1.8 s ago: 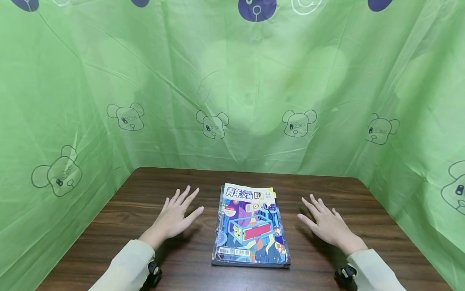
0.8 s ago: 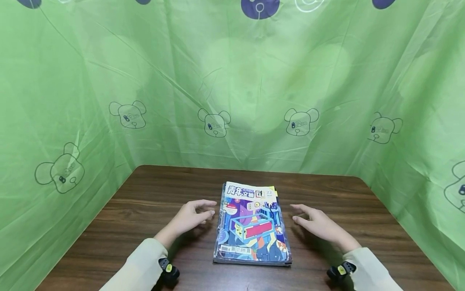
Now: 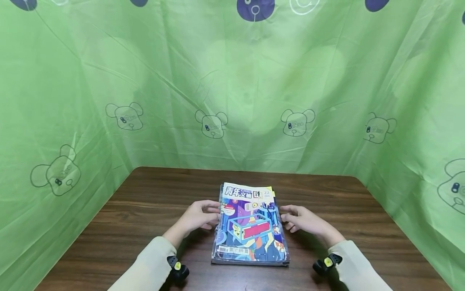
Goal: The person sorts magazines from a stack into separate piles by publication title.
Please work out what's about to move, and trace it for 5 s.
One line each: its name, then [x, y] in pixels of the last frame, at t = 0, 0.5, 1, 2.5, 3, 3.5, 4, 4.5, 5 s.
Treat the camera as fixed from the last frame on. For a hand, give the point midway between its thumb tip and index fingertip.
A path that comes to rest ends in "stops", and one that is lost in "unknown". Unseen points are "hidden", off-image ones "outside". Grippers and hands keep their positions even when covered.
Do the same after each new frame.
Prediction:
colorful cartoon-cover magazine: [251, 222] [252, 223] [256, 222] [258, 217] [263, 212] [273, 213] [291, 214] [307, 215] [316, 216]
left hand: [220, 212] [222, 211] [223, 210] [228, 216] [231, 214] [241, 214] [259, 216] [275, 216] [285, 217]
right hand: [282, 215] [278, 214] [281, 215] [285, 213] [290, 212] [300, 213] [317, 211] [331, 213] [342, 214]

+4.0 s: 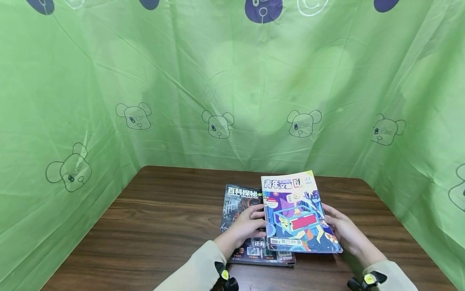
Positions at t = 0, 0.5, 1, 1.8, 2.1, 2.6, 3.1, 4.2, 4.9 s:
colorful cartoon-cover magazine: [297, 214] [313, 215] [322, 217] [327, 220] stops
left hand: [265, 216] [281, 216] [291, 217] [303, 223] [305, 224] [306, 224] [305, 223] [276, 210] [247, 208]
right hand: [323, 212] [338, 214] [349, 216] [357, 220] [357, 219] [358, 218] [355, 213] [313, 209] [296, 211]

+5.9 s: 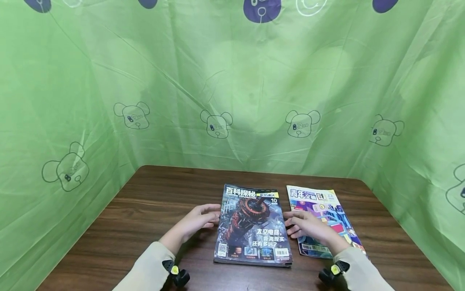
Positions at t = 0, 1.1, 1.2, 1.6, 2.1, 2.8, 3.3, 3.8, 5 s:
dark sci-fi cover magazine: [253, 223] [255, 223] [255, 223] [255, 222] [254, 221] [241, 219] [224, 217] [207, 216] [180, 216]
left hand: [217, 212] [220, 212] [220, 212] [222, 213] [221, 213] [209, 209] [192, 206] [175, 206] [149, 205]
right hand: [286, 219] [286, 218] [286, 216] [285, 213] [284, 214] [272, 211] [255, 210] [238, 210] [210, 208]

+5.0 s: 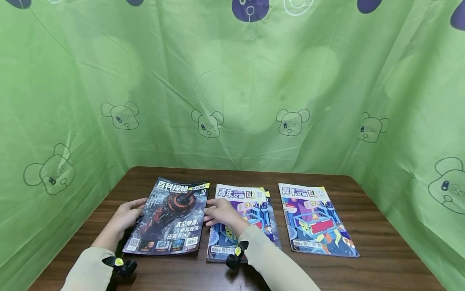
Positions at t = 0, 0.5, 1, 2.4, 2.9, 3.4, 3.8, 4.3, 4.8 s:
left hand: [140, 207] [140, 209] [141, 208] [156, 204] [174, 204] [190, 206] [201, 209] [209, 211] [210, 211]
right hand: [203, 208] [203, 208] [200, 210] [211, 204] [221, 207] [238, 207] [251, 206] [264, 207] [272, 205]

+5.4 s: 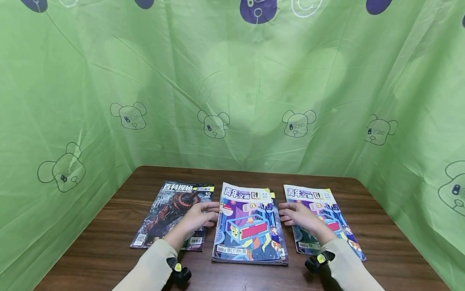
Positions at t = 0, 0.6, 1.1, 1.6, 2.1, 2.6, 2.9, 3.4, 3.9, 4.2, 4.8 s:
colorful cartoon-cover magazine: [249, 221] [255, 222] [257, 222] [258, 222] [259, 219] [265, 216] [272, 213] [286, 213] [303, 217] [312, 217] [324, 218]
left hand: [217, 211] [223, 212] [226, 213] [226, 213] [229, 213] [233, 212] [239, 213] [254, 215] [273, 218] [282, 219] [295, 222]
right hand: [281, 211] [282, 215] [283, 212] [282, 211] [286, 209] [292, 208] [299, 206] [313, 206] [330, 209] [339, 211] [352, 212]

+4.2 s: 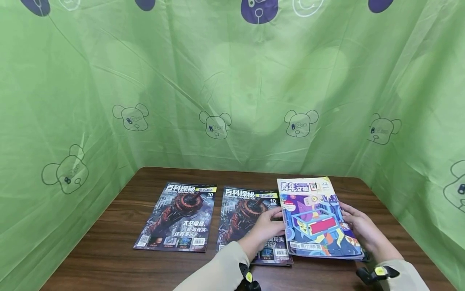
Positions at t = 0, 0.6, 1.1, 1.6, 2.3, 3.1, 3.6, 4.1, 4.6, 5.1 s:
colorful cartoon-cover magazine: [315, 217] [327, 218] stops
left hand: [285, 219] [299, 222] [301, 224] [301, 225] [301, 224] [292, 218] [279, 214] [264, 211] [250, 210] [234, 208]
right hand: [343, 211] [355, 212] [355, 214] [353, 214] [353, 213] [336, 210] [317, 212] [299, 211] [287, 211] [284, 210]

